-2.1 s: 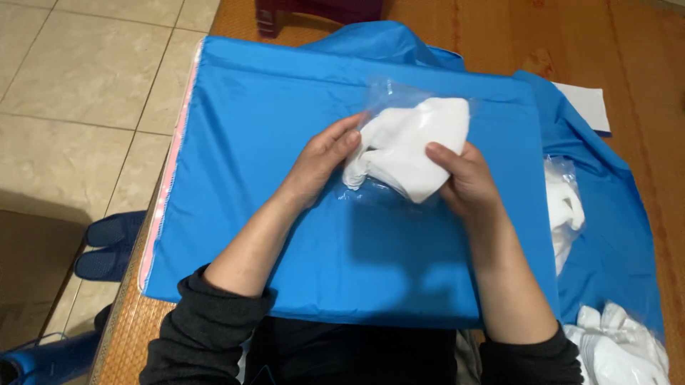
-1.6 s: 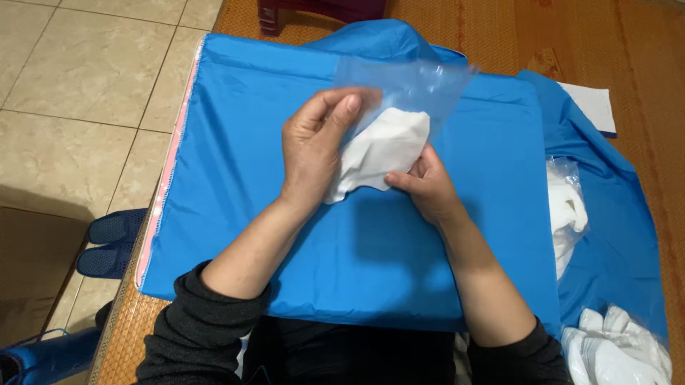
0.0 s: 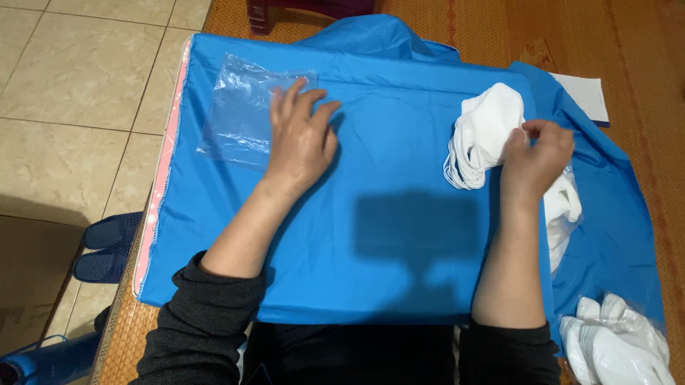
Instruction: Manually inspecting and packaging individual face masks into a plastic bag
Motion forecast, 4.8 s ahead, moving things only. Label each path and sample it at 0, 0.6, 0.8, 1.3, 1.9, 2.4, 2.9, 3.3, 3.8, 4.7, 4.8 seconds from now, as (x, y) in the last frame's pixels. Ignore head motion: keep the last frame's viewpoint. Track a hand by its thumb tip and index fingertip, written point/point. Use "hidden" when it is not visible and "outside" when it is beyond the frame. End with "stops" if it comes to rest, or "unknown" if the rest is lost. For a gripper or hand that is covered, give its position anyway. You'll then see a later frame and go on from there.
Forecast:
white face mask: (497, 120) (401, 132) (399, 135) (393, 142) (397, 135) (397, 135) (397, 135) (397, 135) hidden hidden hidden
white face mask: hidden hidden hidden hidden (500, 120) (507, 119) (443, 125) (402, 133) (397, 142) (400, 133) (400, 133)
left hand: (328, 131)/(337, 105) (359, 149)/(360, 106) (345, 142)/(358, 119) (343, 150)/(356, 132) (356, 141)/(353, 125) (356, 142)/(352, 123) (381, 151)/(368, 98) (350, 139)/(355, 113) (344, 149)/(353, 130) (357, 145)/(352, 123) (357, 146)/(352, 122)
right hand: (523, 137)/(527, 128) (436, 137)/(442, 124) (438, 142)/(433, 125) (426, 148)/(422, 139) (499, 145)/(538, 124) (513, 140)/(546, 115) (476, 133)/(480, 128) (431, 147)/(438, 117) (423, 153)/(418, 141) (504, 145)/(540, 123) (507, 146)/(536, 118)

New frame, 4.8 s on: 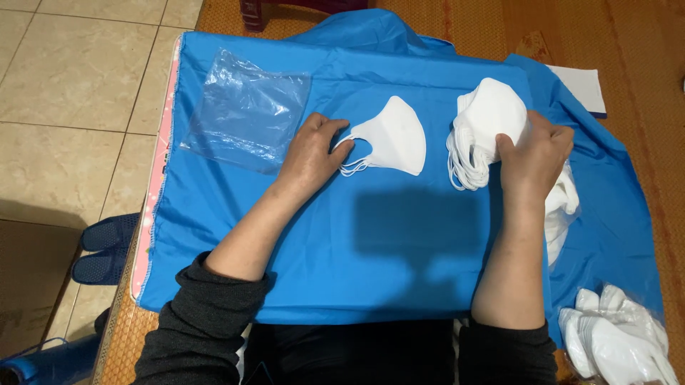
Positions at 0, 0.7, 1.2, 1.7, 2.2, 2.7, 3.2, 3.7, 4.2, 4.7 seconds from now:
white face mask: (495, 115) (436, 118) (397, 131) (392, 135) (394, 135) (394, 135) (394, 135) (394, 135) hidden hidden
white face mask: hidden hidden hidden hidden hidden (496, 114) (509, 99) (419, 111) (395, 134) (392, 136)
left hand: (351, 143)/(347, 119) (377, 152)/(360, 88) (346, 139)/(353, 114) (340, 145)/(347, 124) (354, 142)/(347, 114) (354, 139)/(347, 113) (362, 135)/(354, 106) (366, 143)/(369, 107) (345, 149)/(353, 129) (341, 147)/(346, 129)
right hand: (503, 140)/(532, 111) (469, 131)/(470, 125) (429, 144)/(429, 115) (423, 148)/(413, 133) (513, 131)/(547, 101) (500, 138)/(532, 116) (541, 115)/(541, 116) (449, 136)/(458, 107) (430, 147)/(426, 124) (424, 147)/(419, 129)

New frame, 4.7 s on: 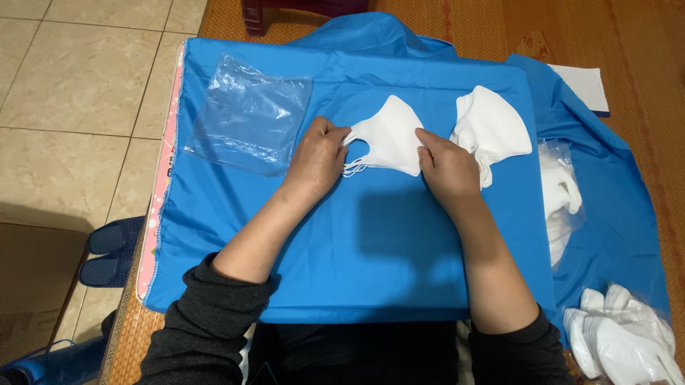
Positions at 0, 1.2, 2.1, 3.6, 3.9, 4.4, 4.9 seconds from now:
white face mask: hidden hidden hidden (490, 108) (484, 111) (417, 126) (411, 122)
left hand: (341, 149)/(346, 130) (350, 146)/(347, 126) (350, 146)/(347, 125) (363, 139)/(352, 105) (377, 148)/(369, 108) (362, 142)/(367, 105) (370, 149)/(371, 112)
right hand: (424, 147)/(418, 130) (505, 137)/(529, 118) (503, 138)/(525, 123) (497, 121)/(504, 118) (503, 133)/(510, 114) (447, 130)/(444, 114) (442, 134)/(444, 114)

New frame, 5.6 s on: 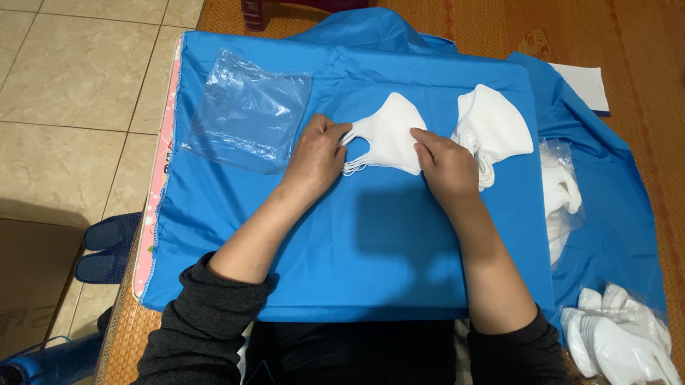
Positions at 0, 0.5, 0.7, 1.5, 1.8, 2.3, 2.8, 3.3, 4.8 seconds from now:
white face mask: hidden hidden hidden (492, 118) (488, 118) (474, 110) (416, 120) (396, 130) (395, 133)
left hand: (341, 149)/(349, 125) (351, 147)/(349, 125) (351, 143)/(351, 123) (351, 141)/(350, 121) (350, 142)/(349, 121) (365, 135)/(358, 107) (377, 151)/(376, 106) (347, 137)/(354, 114) (357, 139)/(347, 117)
right hand: (420, 146)/(414, 133) (486, 122)/(486, 108) (509, 131)/(528, 108) (502, 139)/(521, 131) (508, 139)/(515, 136) (488, 128)/(508, 101) (447, 136)/(443, 113) (420, 145)/(420, 123) (504, 137)/(535, 117)

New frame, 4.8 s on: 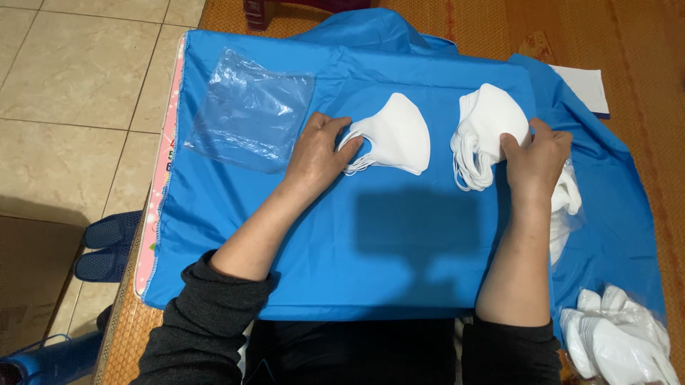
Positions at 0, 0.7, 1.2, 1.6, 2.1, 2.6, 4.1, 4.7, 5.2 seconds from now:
white face mask: (496, 120) (498, 116) (426, 125) (399, 126) (394, 131) (396, 124) (396, 124) (396, 124) hidden
white face mask: hidden hidden hidden hidden hidden hidden (495, 117) (434, 133) (393, 131)
left hand: (359, 140)/(349, 118) (359, 138)/(351, 116) (393, 168)/(375, 98) (353, 131)/(357, 101) (352, 151)/(351, 124) (358, 148)/(350, 123) (359, 144)/(352, 119) (392, 169)/(378, 100) (350, 134)/(356, 109)
right hand: (505, 138)/(536, 119) (528, 133)/(532, 129) (461, 134)/(468, 127) (426, 140)/(435, 110) (421, 140)/(419, 119) (460, 127)/(457, 114) (514, 134)/(527, 112) (468, 131)/(472, 122) (419, 140)/(423, 116)

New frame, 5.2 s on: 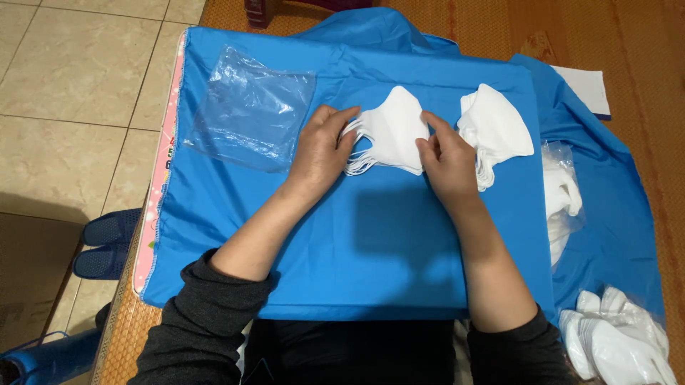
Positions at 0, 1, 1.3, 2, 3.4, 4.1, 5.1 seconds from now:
white face mask: hidden hidden hidden hidden (497, 114) (462, 120) (412, 127)
left hand: (352, 132)/(358, 106) (370, 152)/(377, 118) (366, 146)/(368, 114) (358, 140)/(362, 117) (360, 139)/(362, 116) (359, 138)/(360, 115) (366, 141)/(373, 105)
right hand: (420, 139)/(425, 114) (408, 170)/(431, 118) (409, 167)/(433, 117) (479, 132)/(505, 111) (500, 139)/(529, 119) (497, 120)/(496, 118) (442, 139)/(446, 119)

